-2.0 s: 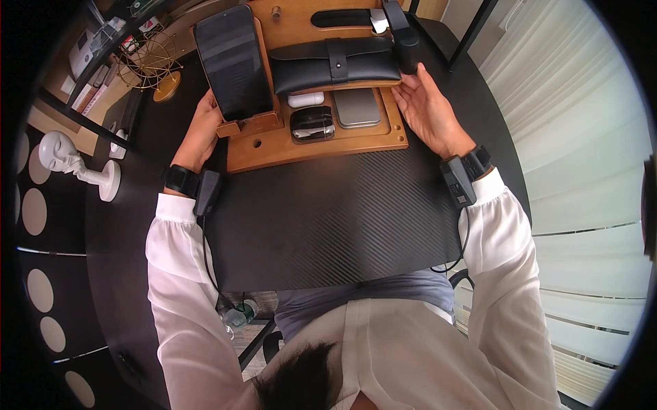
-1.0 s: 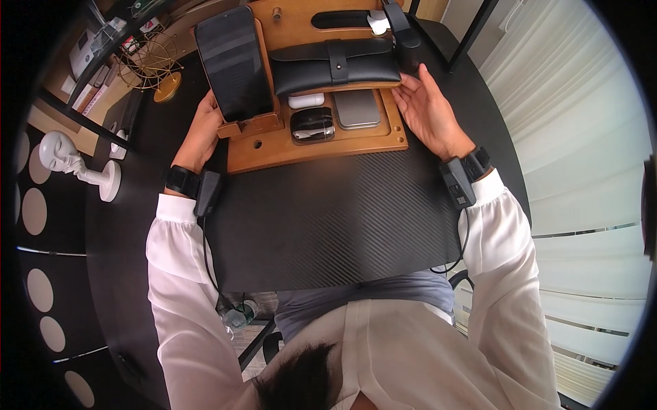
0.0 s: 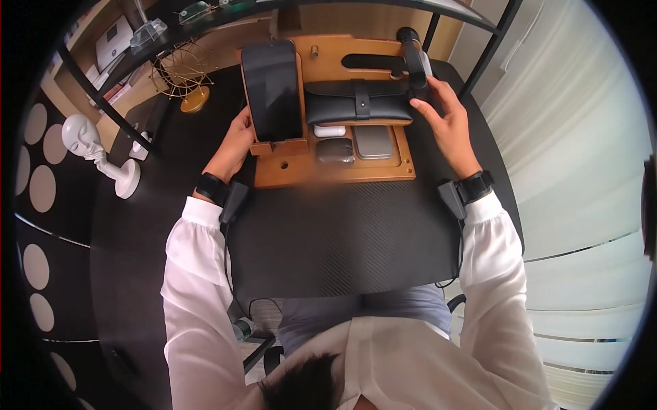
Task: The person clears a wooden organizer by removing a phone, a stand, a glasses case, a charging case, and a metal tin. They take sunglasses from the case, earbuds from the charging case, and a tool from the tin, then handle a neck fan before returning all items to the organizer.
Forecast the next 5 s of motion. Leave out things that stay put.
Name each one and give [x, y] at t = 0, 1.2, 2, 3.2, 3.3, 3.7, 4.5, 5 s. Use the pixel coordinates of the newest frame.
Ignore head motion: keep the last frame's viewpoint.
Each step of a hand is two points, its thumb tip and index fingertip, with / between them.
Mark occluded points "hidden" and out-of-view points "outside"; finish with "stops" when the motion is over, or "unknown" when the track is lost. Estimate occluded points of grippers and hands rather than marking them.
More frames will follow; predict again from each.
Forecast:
black smartphone: [273, 90] [273, 91] [215, 131] [206, 155] [194, 165] [196, 178] [196, 168] [196, 168]
wooden phone stand board: [299, 97] [275, 110] [223, 156] [240, 152] stops
small wooden bracket: [278, 148] [279, 148] [210, 175] [225, 166] [225, 166] [225, 166] [211, 190] [201, 206]
smartwatch with dark strap: [416, 64] [433, 128] stops
black cylindrical watch holder: [416, 78] [431, 146] [433, 149] [428, 152] stops
left hand: [268, 120]/[271, 105] [249, 101]/[262, 105] [206, 143]/[202, 140] [221, 142]/[206, 140] [203, 152]/[191, 147] [198, 161]/[187, 156] [196, 200]/[200, 189] [194, 220]/[195, 208]
right hand: [414, 102]/[424, 80] [417, 148]/[429, 141] [415, 151]/[428, 141] stops

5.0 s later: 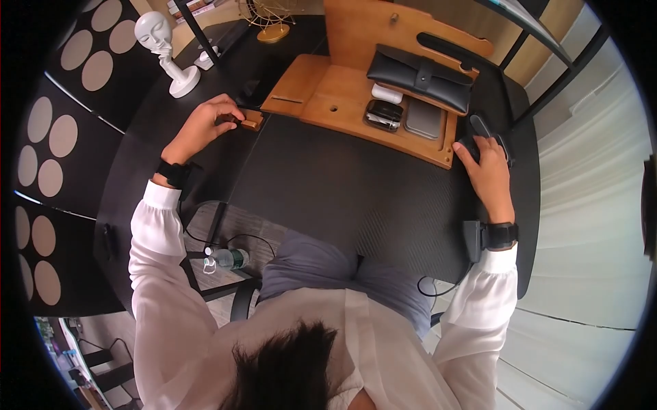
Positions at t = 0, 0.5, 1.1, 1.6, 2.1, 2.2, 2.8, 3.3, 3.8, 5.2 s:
glossy black and clear case: [383, 115] [383, 115] [384, 119] [297, 153] [295, 137] [295, 138] [431, 178] [474, 192] [473, 191] [469, 184]
small silver and black gadget: hidden hidden hidden hidden hidden hidden hidden [508, 192] [491, 197] [489, 197]
white earbud charging case: [387, 93] [387, 93] [387, 93] [387, 93] [387, 93] [387, 93] [387, 93] [387, 93] [387, 93] [380, 105]
left hand: [233, 129]/[239, 118] [298, 105]/[309, 93] [381, 139]/[404, 102] [299, 175]/[318, 125] [296, 160]/[312, 111] [298, 160]/[316, 111] [423, 191]/[452, 152] [472, 212]/[494, 174] [472, 207]/[487, 179] [376, 118]/[374, 93]
right hand: [457, 146]/[477, 137] [457, 147]/[476, 137] [457, 148]/[476, 139] [457, 147]/[476, 137] [457, 148]/[477, 137] [459, 146]/[477, 137] [438, 165]/[431, 150] [505, 197]/[512, 185] [484, 206]/[494, 188] [510, 186]/[510, 178]

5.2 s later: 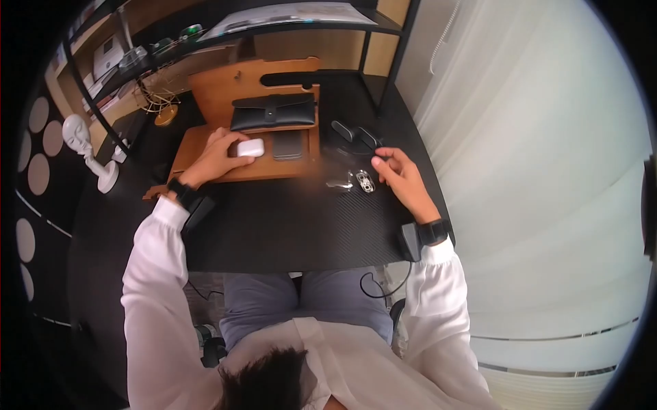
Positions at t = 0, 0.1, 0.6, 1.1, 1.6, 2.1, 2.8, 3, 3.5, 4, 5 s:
white earbud charging case: [249, 149] [246, 159] [343, 200] [335, 210] [326, 206] [323, 202] [322, 204] [323, 204] [323, 202] [326, 202] [320, 198]
white earbud: hidden hidden hidden hidden [344, 204] [364, 201] [355, 202] stops
left hand: [251, 160]/[245, 141] [247, 172]/[242, 153] [335, 214]/[339, 189] [325, 226]/[336, 201] [319, 219]/[325, 195] [316, 216]/[320, 192] [315, 217]/[322, 195] [315, 217]/[322, 196] [314, 216]/[323, 195] [312, 211]/[323, 188] [306, 211]/[318, 187]
right hand: [375, 161]/[378, 155] [385, 151]/[387, 150] [341, 205]/[345, 196] [351, 211]/[346, 199] [344, 207]/[346, 201] [365, 203]/[371, 202] [336, 223]/[341, 213] [344, 223]/[351, 214] [331, 213]/[340, 194] [335, 209]/[344, 190] [358, 223]/[368, 215]

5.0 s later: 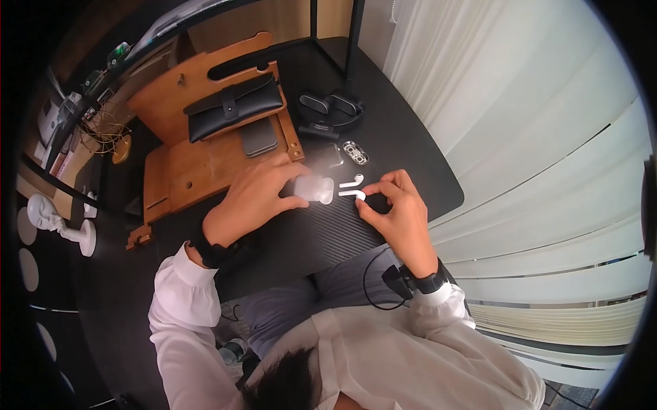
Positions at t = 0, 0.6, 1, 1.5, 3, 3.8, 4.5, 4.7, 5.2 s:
metal tin base with foam insert: [259, 139] [259, 139] [261, 133] [244, 177] [275, 192] [296, 178] [272, 176] [272, 177] [262, 143]
silver tin lid: [259, 137] [259, 137] [261, 131] [243, 174] [303, 183] [380, 148] stops
silver ring-shaped pointed tool: hidden hidden hidden hidden [277, 189] [296, 174] [270, 174] [270, 175] [261, 140]
left hand: [302, 206]/[307, 176] [263, 171]/[248, 156] [283, 160]/[275, 135] [254, 204]/[260, 184] [250, 172]/[262, 144] [263, 160]/[290, 136] [229, 165]/[264, 133] [228, 165]/[266, 134] [222, 127]/[269, 117]
right hand: [362, 203]/[371, 191] [367, 194]/[372, 183] [366, 197]/[370, 186] [368, 196]/[368, 181] [288, 197]/[307, 150] [370, 180]/[371, 147] [285, 216]/[272, 171] [283, 217]/[271, 171] [279, 179]/[263, 140]

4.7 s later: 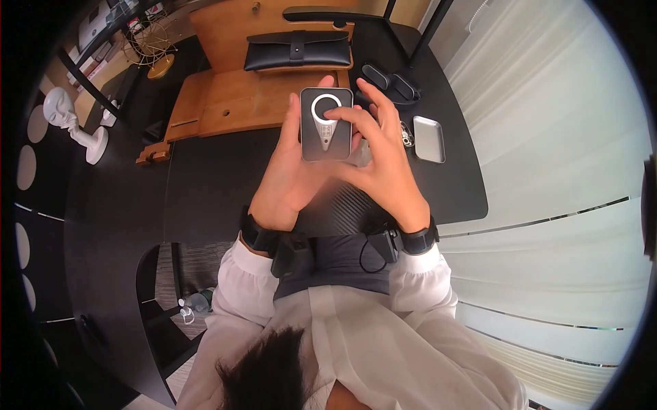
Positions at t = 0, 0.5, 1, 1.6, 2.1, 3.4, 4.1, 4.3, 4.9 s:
metal tin base with foam insert: [326, 124] [328, 87] [331, 91] [329, 97] [328, 98] [325, 97] [328, 98] [328, 98] [332, 95]
silver ring-shaped pointed tool: [326, 120] [328, 84] [331, 88] [328, 94] [328, 95] [330, 97] [327, 98] [327, 98] [337, 89]
left hand: [288, 95]/[334, 80] [293, 58]/[341, 66] [302, 62]/[343, 72] [303, 66]/[348, 72] [300, 68]/[346, 74] [294, 69]/[341, 76] [313, 73]/[347, 81] [314, 73]/[348, 83] [314, 73]/[336, 76]
right hand: [324, 168]/[331, 115] [333, 128]/[333, 83] [330, 117]/[337, 86] [326, 129]/[333, 91] [328, 129]/[335, 92] [327, 129]/[333, 96] [327, 130]/[328, 92] [328, 130]/[329, 92] [338, 98]/[345, 85]

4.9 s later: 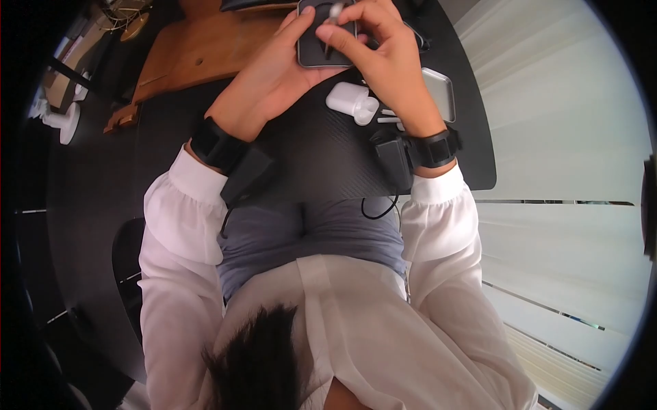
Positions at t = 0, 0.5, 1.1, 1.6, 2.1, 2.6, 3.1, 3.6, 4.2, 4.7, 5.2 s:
metal tin base with foam insert: [325, 34] [349, 41] [351, 39] [300, 130] [318, 127] [309, 130] stops
silver ring-shaped pointed tool: [333, 23] [453, 63] [429, 86] [431, 124] [423, 118] hidden hidden hidden hidden hidden hidden
left hand: [303, 6]/[332, 13] [353, 66]/[347, 13] [343, 36]/[358, 41] [292, 168]/[313, 102] [309, 166]/[318, 100] outside outside unknown
right hand: [333, 34]/[343, 19] [444, 65]/[450, 71] [420, 94]/[433, 99] [422, 135]/[434, 129] [419, 114]/[428, 112] outside outside unknown

